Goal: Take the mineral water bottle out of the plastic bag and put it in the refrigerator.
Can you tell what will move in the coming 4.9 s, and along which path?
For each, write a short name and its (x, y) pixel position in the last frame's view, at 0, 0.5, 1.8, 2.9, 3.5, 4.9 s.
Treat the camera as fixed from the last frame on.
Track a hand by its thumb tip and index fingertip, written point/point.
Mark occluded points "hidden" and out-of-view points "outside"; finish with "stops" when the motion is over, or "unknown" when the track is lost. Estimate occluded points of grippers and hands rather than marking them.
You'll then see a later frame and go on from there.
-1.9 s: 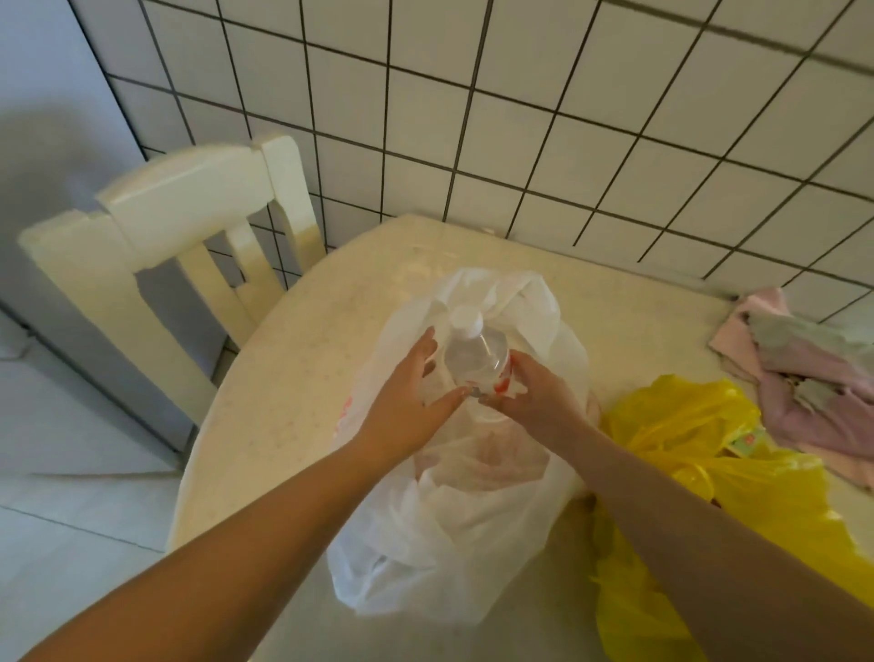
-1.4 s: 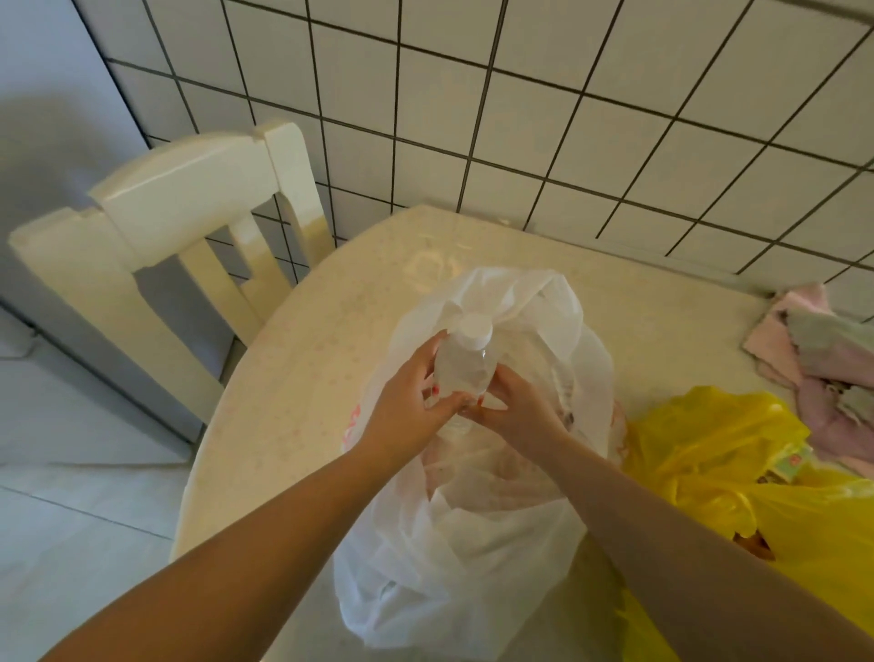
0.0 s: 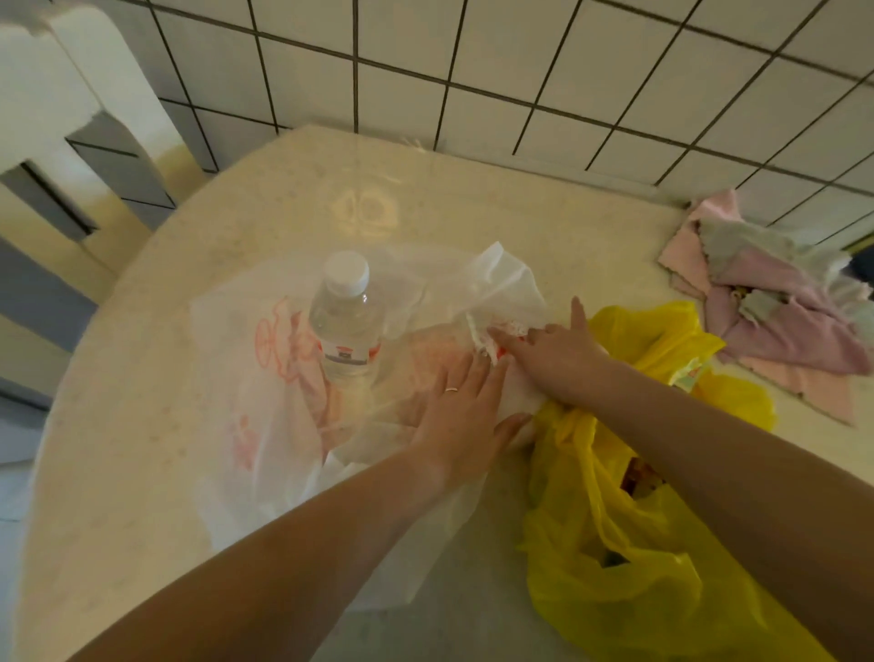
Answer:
clear water bottle with white cap and red-white label: (350, 338) (350, 338) (350, 338) (353, 328) (285, 472) hidden
clear water bottle with white cap and red-white label: (492, 344) (477, 355) (424, 373) (431, 367) (415, 465) hidden
white plastic bag: (369, 410) (360, 418) (364, 423) (370, 433) (370, 433) hidden
left hand: (523, 409)/(502, 353) (523, 448)/(514, 381) (426, 456)/(399, 367) (381, 347)/(344, 259) (322, 500)/(255, 408) unknown
right hand: (515, 357)/(490, 320) (496, 358)/(463, 328) (415, 398)/(413, 328) (398, 383)/(454, 320) (382, 487)/(433, 393) unknown

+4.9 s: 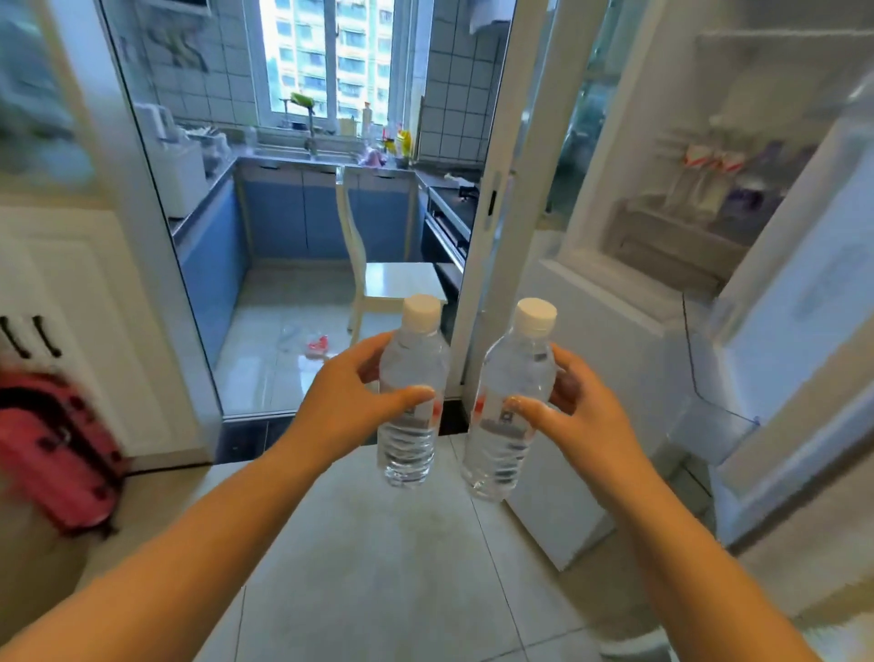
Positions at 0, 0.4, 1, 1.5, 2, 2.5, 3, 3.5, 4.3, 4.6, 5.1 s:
clear water bottle with white cap and red-white label: (412, 396) (445, 269) (535, 183) (638, 166) (710, 158) (715, 170) (714, 166) (717, 174) stops
clear water bottle with white cap and red-white label: (509, 403) (502, 267) (568, 189) (664, 165) (738, 155) (742, 174) stops
left hand: (429, 385)/(408, 328) (455, 254)/(441, 224) (542, 175)/(541, 158) (648, 157)/(652, 139) (725, 139)/(723, 125) (729, 152)/(726, 138) (706, 195)/(710, 146) (682, 220)/(712, 172) (684, 219)/(714, 174) (695, 208)/(720, 173) (668, 218)/(694, 189)
right hand: (506, 397)/(530, 340) (498, 261)/(523, 233) (567, 184)/(586, 166) (666, 159)/(684, 139) (744, 138)/(765, 124) (748, 159)/(768, 152) (717, 185)/(757, 160) (711, 197)/(757, 169) (716, 199)/(759, 170) (721, 195)/(754, 164) (700, 220)/(732, 185)

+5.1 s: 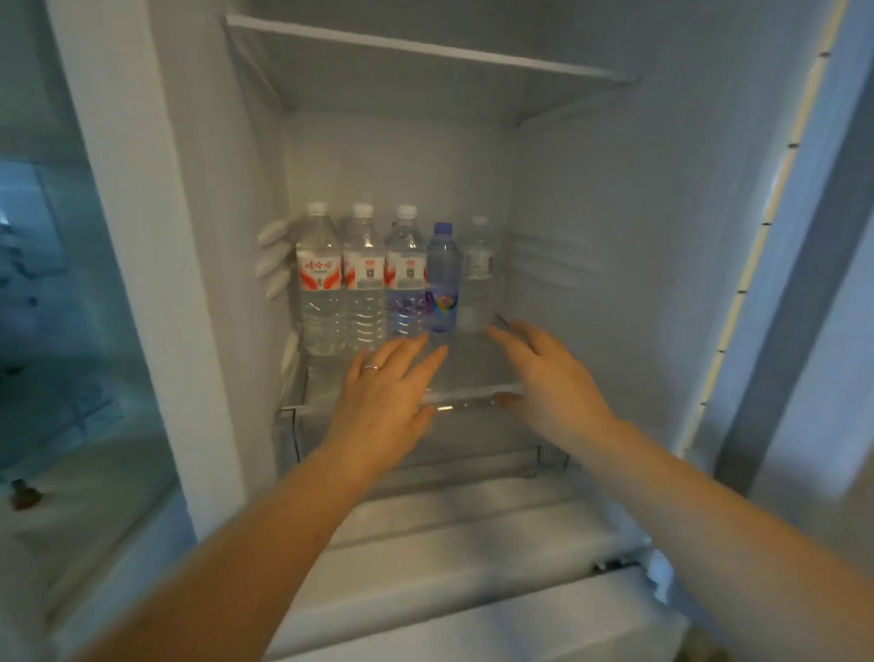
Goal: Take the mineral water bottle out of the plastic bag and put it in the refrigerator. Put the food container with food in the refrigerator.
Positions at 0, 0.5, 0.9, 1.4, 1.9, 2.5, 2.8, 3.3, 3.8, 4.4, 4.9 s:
left hand: (424, 419)/(433, 352) outside outside unknown
right hand: (495, 403)/(491, 326) outside unknown

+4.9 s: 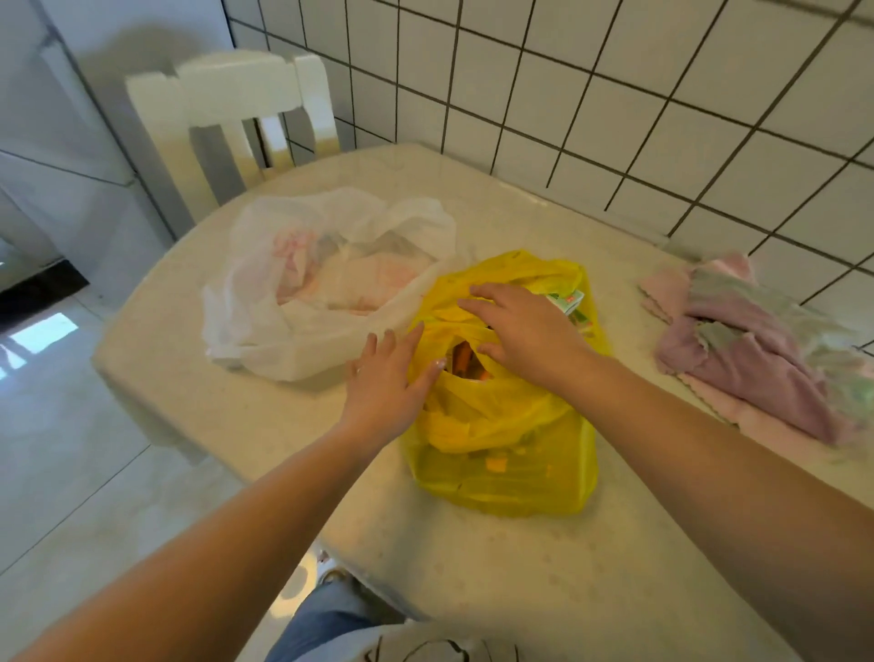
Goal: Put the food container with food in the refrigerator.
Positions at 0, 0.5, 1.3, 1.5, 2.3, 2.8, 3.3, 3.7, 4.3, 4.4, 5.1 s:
yellow plastic bag: (505, 385) (505, 385) (500, 381) (499, 380) (501, 394) (503, 392) (510, 408) (504, 427) (499, 414) (499, 406) (496, 404)
left hand: (438, 357)/(417, 318) (454, 340)/(422, 291) (533, 443)/(537, 398) (512, 453)/(500, 375) (471, 533)/(489, 501) (455, 498)/(475, 471) (498, 396)/(501, 371) (509, 350)/(530, 315) (451, 270)/(483, 252) (447, 267)/(477, 248) (475, 293)/(498, 260)
right hand: (474, 347)/(459, 293) (466, 316)/(465, 310) (557, 400)/(544, 358) (534, 409)/(518, 375) (591, 511)/(591, 501) (576, 480)/(565, 477) (589, 368)/(582, 346) (570, 335)/(551, 315) (539, 262)/(514, 241) (528, 250)/(502, 232) (519, 259)/(507, 252)

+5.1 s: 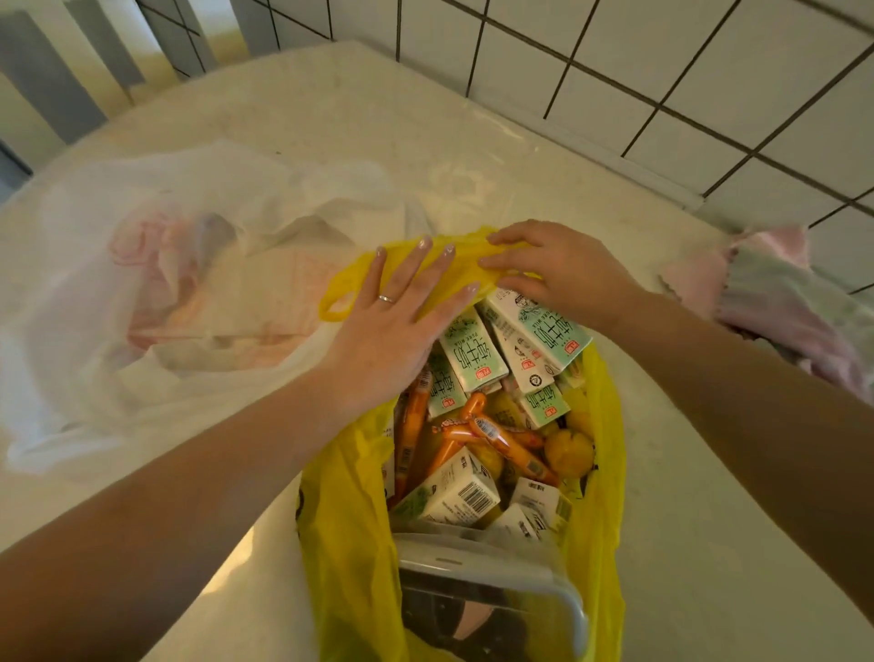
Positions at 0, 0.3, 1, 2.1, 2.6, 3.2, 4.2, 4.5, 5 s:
clear lidded food container with dark fruit: (489, 601) (489, 601) (489, 601) (553, 518) (192, 494) hidden hidden hidden hidden
left hand: (431, 332)/(466, 280) (416, 311)/(454, 271) (470, 542)/(481, 458) (470, 588)/(444, 456) (71, 596)/(81, 508) unknown
right hand: (499, 279)/(481, 261) (466, 244)/(460, 245) (558, 447)/(548, 389) (655, 536)/(663, 493) (405, 543)/(382, 478) unknown

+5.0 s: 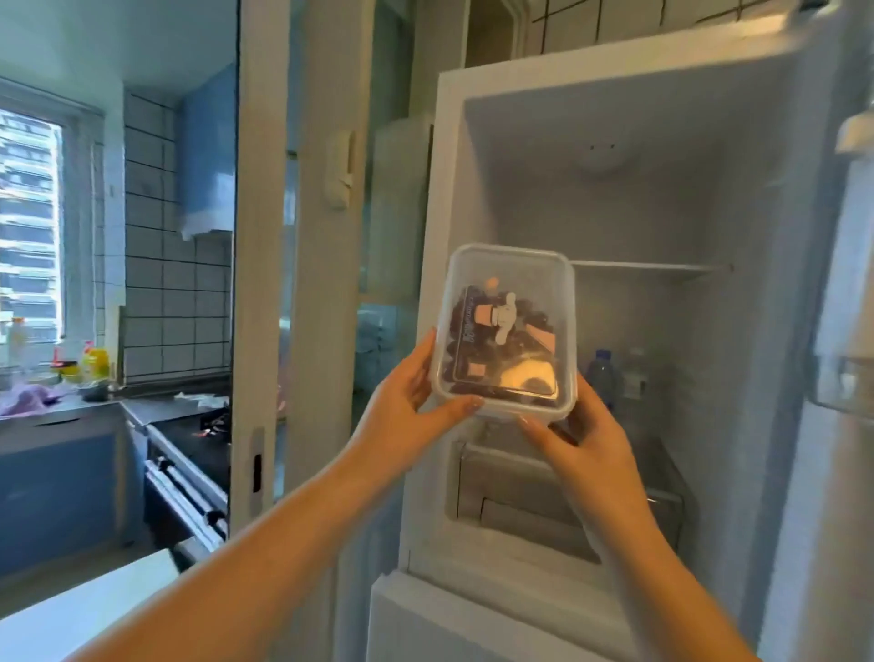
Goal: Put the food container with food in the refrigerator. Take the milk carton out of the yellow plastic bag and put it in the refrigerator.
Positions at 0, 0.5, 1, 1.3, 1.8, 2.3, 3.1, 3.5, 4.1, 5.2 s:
clear lidded food container with dark fruit: (507, 332) (574, 258) (630, 246) (635, 241) (634, 240) (639, 245) (630, 250) (630, 250) hidden hidden
left hand: (483, 400)/(461, 327) (558, 293)/(545, 254) (610, 261)/(588, 224) (614, 237)/(601, 223) (618, 285)/(612, 238) (621, 285)/(620, 243) (556, 370)/(565, 325) (535, 570)/(560, 504) unknown
right hand: (514, 412)/(537, 358) (579, 305)/(603, 267) (642, 248)/(663, 231) (646, 243)/(681, 222) (629, 268)/(649, 238) (634, 271)/(651, 251) (617, 376)/(630, 328) (592, 588)/(619, 514) unknown

